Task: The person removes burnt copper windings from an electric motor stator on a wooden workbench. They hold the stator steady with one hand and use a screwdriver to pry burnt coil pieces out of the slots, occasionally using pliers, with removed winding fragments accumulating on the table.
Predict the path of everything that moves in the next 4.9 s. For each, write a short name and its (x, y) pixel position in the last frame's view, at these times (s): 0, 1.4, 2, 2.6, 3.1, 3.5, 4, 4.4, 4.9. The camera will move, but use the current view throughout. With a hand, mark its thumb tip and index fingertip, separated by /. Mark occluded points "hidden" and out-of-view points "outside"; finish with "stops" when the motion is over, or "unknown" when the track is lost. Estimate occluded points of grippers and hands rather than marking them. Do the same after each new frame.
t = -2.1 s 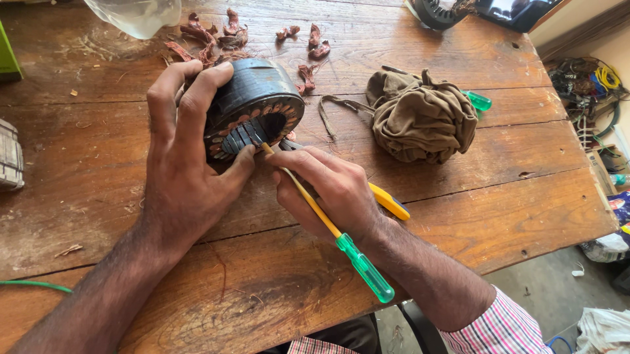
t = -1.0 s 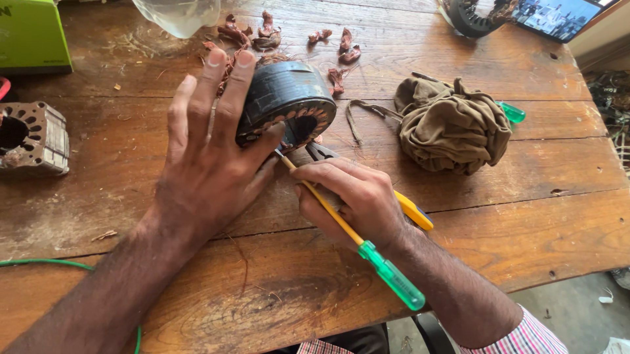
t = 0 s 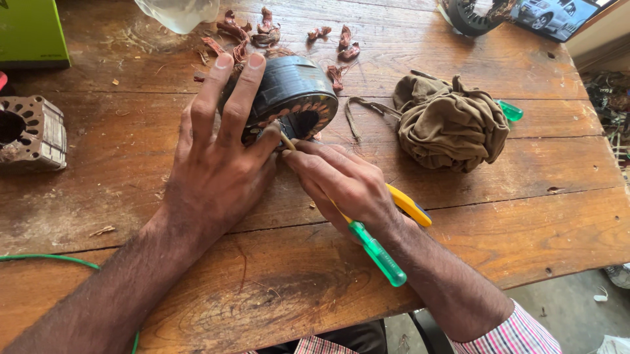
screwdriver with green handle and yellow shaft: (346, 218) (359, 220) (362, 218) (357, 208) (342, 212) (348, 216) stops
left hand: (284, 146)/(271, 128) (283, 151)/(271, 134) (281, 154)/(275, 134) (278, 156)/(277, 133) (271, 157)/(271, 123) (268, 150)/(262, 132) (277, 144)/(273, 132) (281, 137)/(259, 130) (275, 142)/(263, 134)
right hand: (298, 172)/(288, 153) (305, 184)/(300, 166) (306, 185)/(299, 165) (300, 177)/(293, 159) (295, 166)/(287, 148) (304, 166)/(301, 147) (306, 165)/(303, 146) (307, 163)/(301, 143) (308, 164)/(310, 147)

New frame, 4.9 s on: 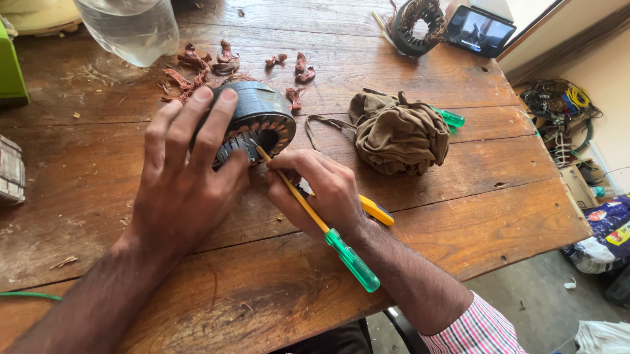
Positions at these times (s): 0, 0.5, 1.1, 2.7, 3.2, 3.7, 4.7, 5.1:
round black motor stator with copper windings: (250, 122) (249, 123) (250, 122) (258, 117) (266, 112) (265, 111) (249, 124) (258, 121)
screwdriver with green handle and yellow shaft: (319, 221) (317, 222) (318, 221) hidden hidden hidden (335, 204) (343, 199)
left hand: (242, 161)/(229, 154) (240, 175)/(227, 158) (248, 169)/(231, 155) (253, 160)/(233, 162) (255, 156)/(238, 158) (264, 159)/(253, 143) (244, 171)/(237, 154) (246, 171)/(237, 157)

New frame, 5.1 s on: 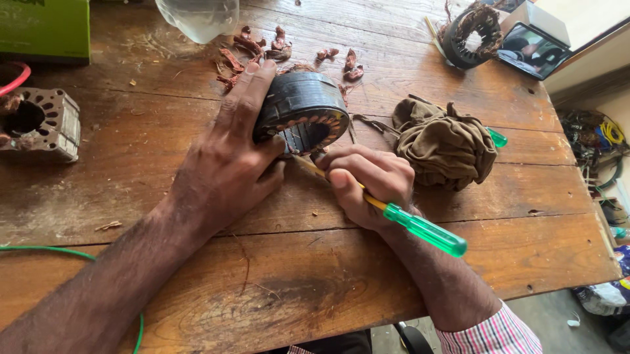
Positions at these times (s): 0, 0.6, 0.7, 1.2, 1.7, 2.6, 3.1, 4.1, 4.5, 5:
round black motor stator with copper windings: (300, 113) (289, 112) (288, 112) (283, 108) (282, 108) (269, 94) (256, 88) (246, 87) stops
screwdriver with green handle and yellow shaft: (379, 205) (366, 209) (368, 207) (365, 206) (365, 201) (390, 179) (386, 172) stops
left hand: (281, 161)/(274, 146) (278, 160)/(271, 144) (275, 160)/(268, 145) (282, 151)/(263, 135) (285, 152)/(261, 133) (224, 156)/(281, 115) (228, 162)/(270, 126) (219, 167)/(247, 126) (215, 155)/(253, 119) (248, 126)/(276, 104)
right hand: (330, 166)/(328, 167) (321, 173)/(322, 170) (325, 168)/(325, 167) (324, 162)/(323, 162) (329, 153)/(324, 154) (368, 128)/(353, 133) (362, 124)/(352, 131) stops

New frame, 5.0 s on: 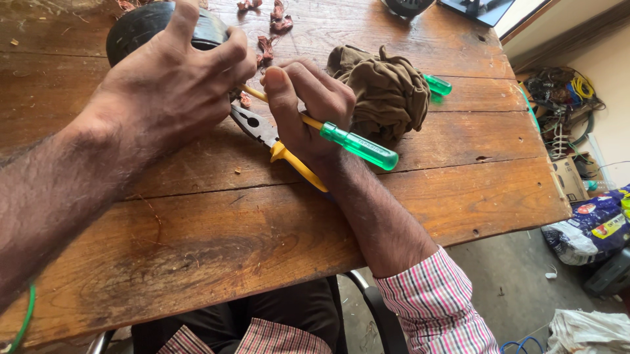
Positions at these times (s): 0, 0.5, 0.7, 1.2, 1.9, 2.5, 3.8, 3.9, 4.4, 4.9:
round black motor stator with copper windings: (169, 45) (156, 49) (164, 60) (164, 74) (174, 74) (174, 75) (175, 76) (175, 75) (183, 75) (193, 75)
screwdriver with green handle and yellow shaft: (315, 123) (308, 126) (298, 126) (297, 143) (263, 160) (266, 159) (267, 159) (267, 158) (274, 163) (289, 176)
left hand: (176, 92)/(203, 66) (180, 108)/(185, 84) (200, 130)/(184, 88) (191, 129)/(169, 119) (194, 133)/(177, 113) (196, 136)/(180, 118) (198, 130)/(185, 117) (195, 129)/(184, 113) (195, 127)/(176, 99) (204, 135)/(181, 105)
right hand: (273, 68)/(272, 83) (264, 75)/(265, 83) (262, 81)/(265, 91) (259, 103)/(262, 111) (221, 133)/(233, 128) (223, 131)/(233, 127) (226, 132)/(237, 128) (226, 131)/(237, 127) (232, 136)/(238, 127) (251, 148)/(252, 146)

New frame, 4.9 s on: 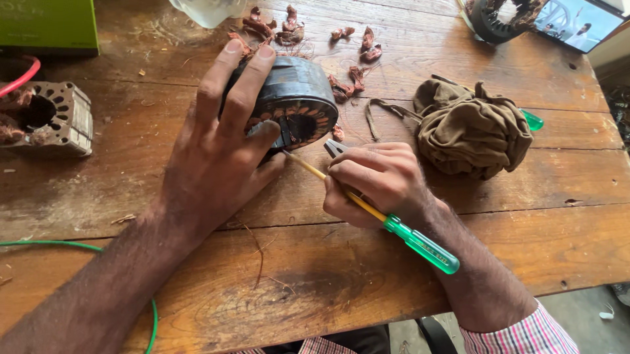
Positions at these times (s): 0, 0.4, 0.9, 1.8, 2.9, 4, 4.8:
round black motor stator with copper windings: (283, 102) (285, 102) (292, 99) (293, 88) (292, 102) stops
screwdriver with green handle and yellow shaft: (372, 210) (367, 218) (353, 241) (347, 235) (371, 235) (364, 238) (365, 232)
yellow-handled pliers: (382, 182) (382, 182) (382, 182) (382, 183) (411, 163) stops
left hand: (285, 159)/(270, 131) (282, 151)/(271, 127) (283, 154)/(267, 126) (274, 128)/(269, 107) (286, 148)/(277, 125) (286, 145)/(271, 127) (289, 147)/(270, 127)
right hand: (335, 177)/(338, 178) (317, 180)/(319, 173) (310, 186)/(318, 180) (315, 181)/(326, 188) (322, 182)/(331, 187) (316, 192)/(314, 172) (318, 188)/(315, 176)

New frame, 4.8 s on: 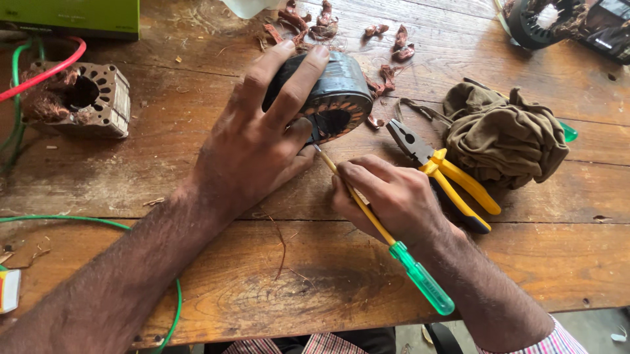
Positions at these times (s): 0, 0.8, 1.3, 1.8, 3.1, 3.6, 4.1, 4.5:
screwdriver with green handle and yellow shaft: (384, 233) (383, 228) (389, 228) (387, 227) (399, 222) (387, 220) (389, 228) (389, 226)

